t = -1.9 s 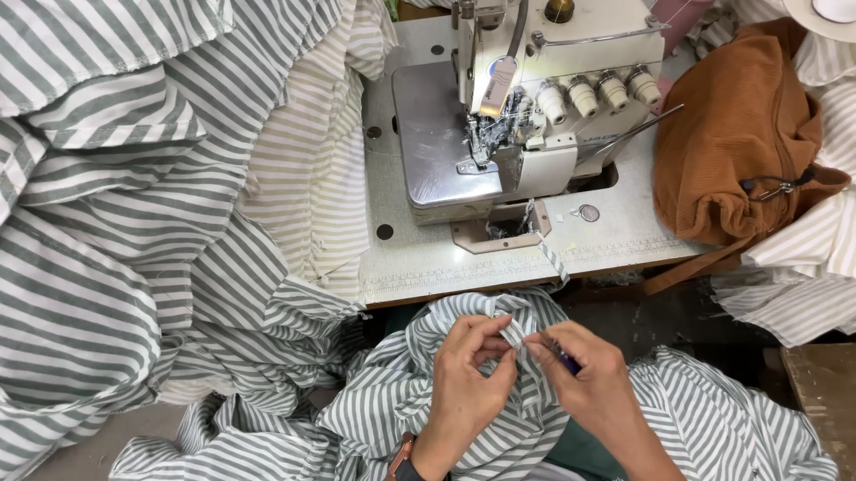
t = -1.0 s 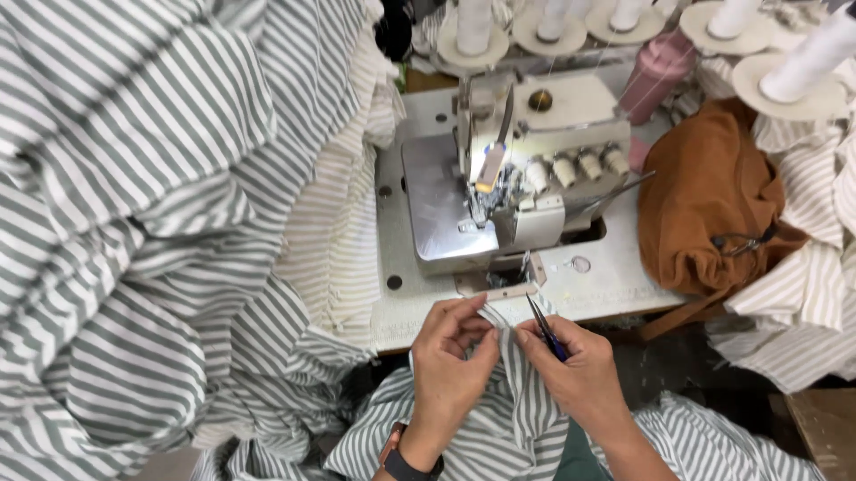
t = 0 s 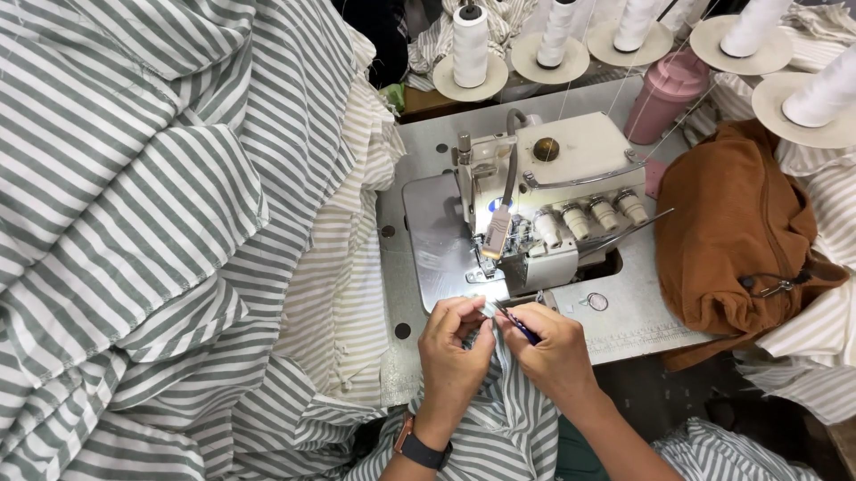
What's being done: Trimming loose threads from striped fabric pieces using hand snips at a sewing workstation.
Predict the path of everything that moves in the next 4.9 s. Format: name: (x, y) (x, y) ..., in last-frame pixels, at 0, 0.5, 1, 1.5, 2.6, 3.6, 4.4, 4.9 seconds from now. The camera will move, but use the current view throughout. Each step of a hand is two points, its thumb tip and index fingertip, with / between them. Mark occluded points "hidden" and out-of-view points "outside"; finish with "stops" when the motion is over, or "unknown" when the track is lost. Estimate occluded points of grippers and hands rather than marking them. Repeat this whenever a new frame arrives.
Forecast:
blue-handled thread snips: (520, 326) (525, 308) (516, 322) (531, 308) (538, 358) (537, 345) stops
green and white striped garment: (506, 408) (512, 405) (513, 409) (517, 411) (513, 424) (524, 428) stops
left hand: (489, 322)/(485, 298) (494, 322)/(493, 300) (497, 326)/(496, 306) (501, 329)/(500, 309) (509, 341)/(499, 316) (516, 350)/(521, 327) stops
right hand: (501, 322)/(499, 317) (513, 314)/(510, 324) (512, 324)/(515, 331) (516, 319)/(520, 339) (526, 365)/(532, 351) (534, 355)/(538, 359) (537, 351)/(545, 360) (533, 355)/(531, 353)

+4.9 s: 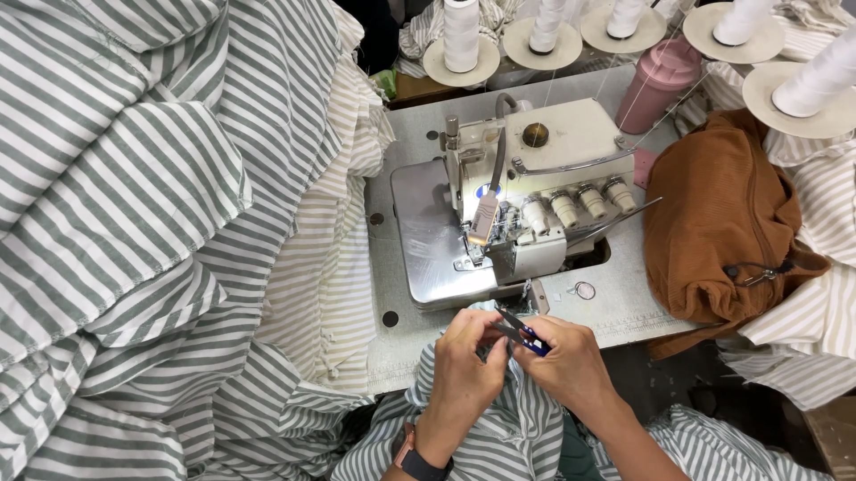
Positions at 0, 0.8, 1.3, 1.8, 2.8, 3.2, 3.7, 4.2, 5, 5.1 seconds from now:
blue-handled thread snips: (523, 333) (529, 332) (530, 331) (534, 330) (550, 324) (526, 352) (526, 352) (539, 330) stops
right hand: (521, 344)/(518, 341) (514, 337)/(523, 346) (515, 336)/(517, 335) (519, 331)/(539, 350) (529, 333)/(520, 330) (519, 362)/(521, 342) (519, 360)/(520, 348) (537, 348)/(531, 340) (522, 344)/(527, 355) (524, 345)/(520, 348)

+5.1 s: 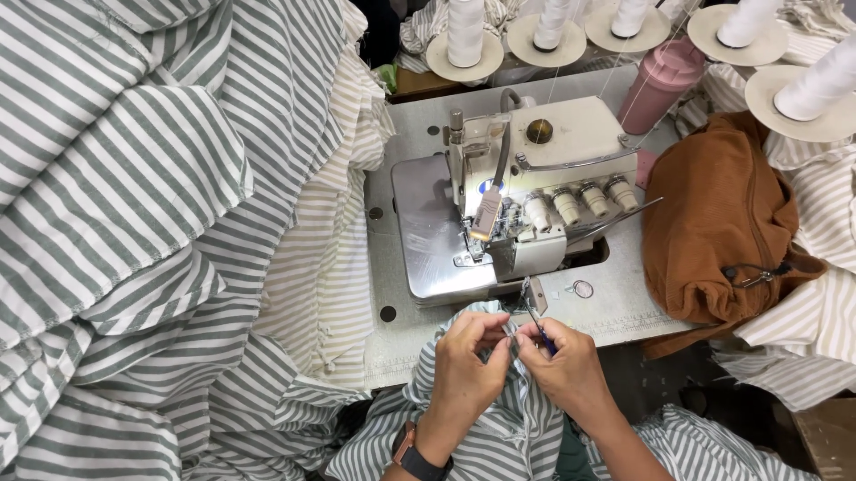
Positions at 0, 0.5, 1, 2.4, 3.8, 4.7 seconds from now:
blue-handled thread snips: (539, 329) (544, 331) (534, 328) (555, 312) (552, 327) (517, 366)
green and white striped garment: (511, 410) (510, 409) (511, 408) (510, 412) (502, 411) (487, 423)
left hand: (507, 340)/(511, 316) (507, 340)/(510, 316) (507, 337)/(510, 315) (500, 347)/(503, 315) (492, 342)/(487, 319) (488, 342)/(486, 326)
right hand: (523, 341)/(520, 344) (523, 341)/(516, 341) (522, 338)/(522, 343) (529, 316)/(529, 336) (535, 331)/(506, 335) (501, 375)/(494, 348)

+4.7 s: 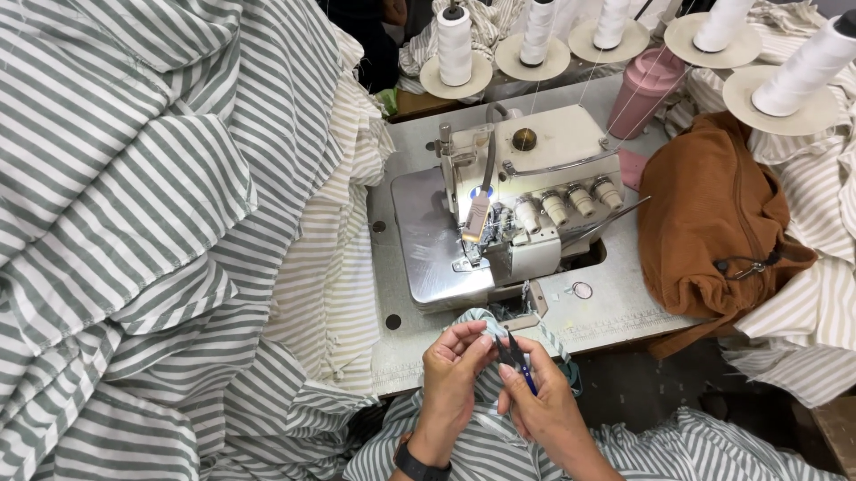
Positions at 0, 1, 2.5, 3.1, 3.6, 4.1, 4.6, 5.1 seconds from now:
blue-handled thread snips: (518, 359) (518, 357) (516, 350) (533, 314) (539, 307) (531, 354) (524, 353) (523, 354)
green and white striped garment: (491, 417) (491, 415) (491, 415) (505, 408) (510, 409) (504, 410) stops
right hand: (501, 368)/(495, 344) (500, 362)/(497, 335) (499, 357)/(495, 333) (508, 322)/(503, 328) (511, 316)/(506, 328) (519, 361)/(519, 340) stops

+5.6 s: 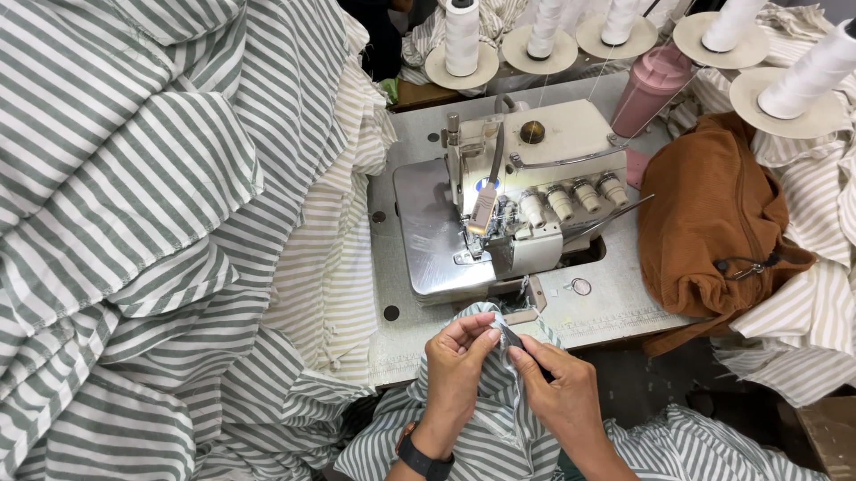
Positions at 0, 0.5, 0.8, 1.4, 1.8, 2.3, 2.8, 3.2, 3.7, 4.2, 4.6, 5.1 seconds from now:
blue-handled thread snips: (522, 349) (539, 335) (532, 335) (533, 331) (524, 333) (526, 332) (524, 330) (546, 316) (524, 355) (524, 356) (523, 354) (518, 346)
right hand: (512, 356)/(515, 332) (514, 339)/(508, 335) (511, 341)/(507, 336) (518, 337)/(516, 339) (512, 337)/(525, 352) (511, 335)/(534, 355) (517, 336)/(517, 336) (531, 326)/(516, 320) (507, 365)/(499, 341) (506, 364)/(499, 342) (505, 359)/(499, 355) (510, 360)/(523, 376)

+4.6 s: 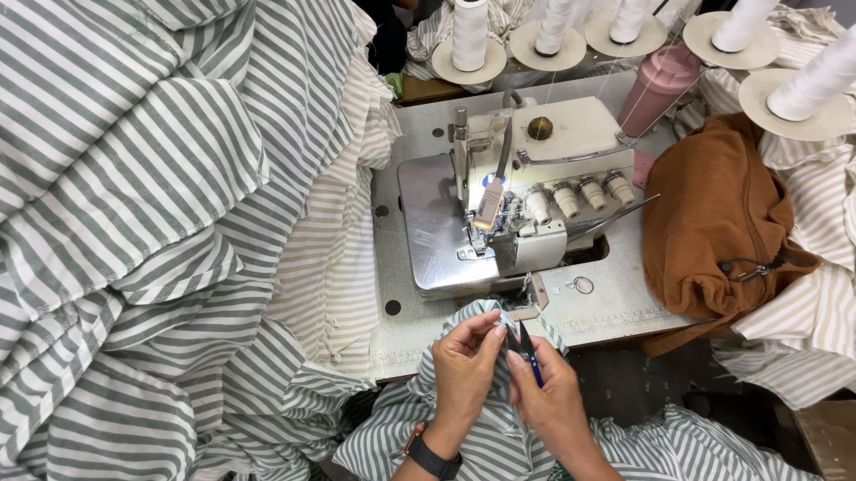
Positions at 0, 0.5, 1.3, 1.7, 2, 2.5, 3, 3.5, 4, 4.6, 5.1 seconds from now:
blue-handled thread snips: (526, 351) (520, 344) (517, 342) (550, 334) (548, 328) (528, 329) (538, 344) (529, 344) (531, 346) (543, 338) (535, 333)
green and white striped garment: (499, 410) (501, 410) (502, 411) (507, 407) (508, 407) (512, 408) (509, 406) (506, 407) (507, 408) (512, 408) (516, 406)
left hand: (503, 331)/(501, 312) (505, 330)/(505, 314) (506, 332)/(510, 320) (499, 329)/(502, 313) (502, 332)/(506, 314) (505, 335)/(509, 317) (499, 322)/(500, 307) (502, 330)/(487, 313) (503, 330)/(483, 320) (502, 334)/(487, 325) (502, 338)/(496, 327)
right hand: (508, 356)/(502, 353) (512, 357)/(525, 374) (510, 354)/(511, 377) (535, 341)/(521, 335) (521, 333)/(515, 325) (518, 329)/(516, 326) (539, 339)/(521, 337) (519, 349)/(520, 334) (520, 351)/(523, 337) (522, 341)/(513, 336) (524, 334)/(524, 341)

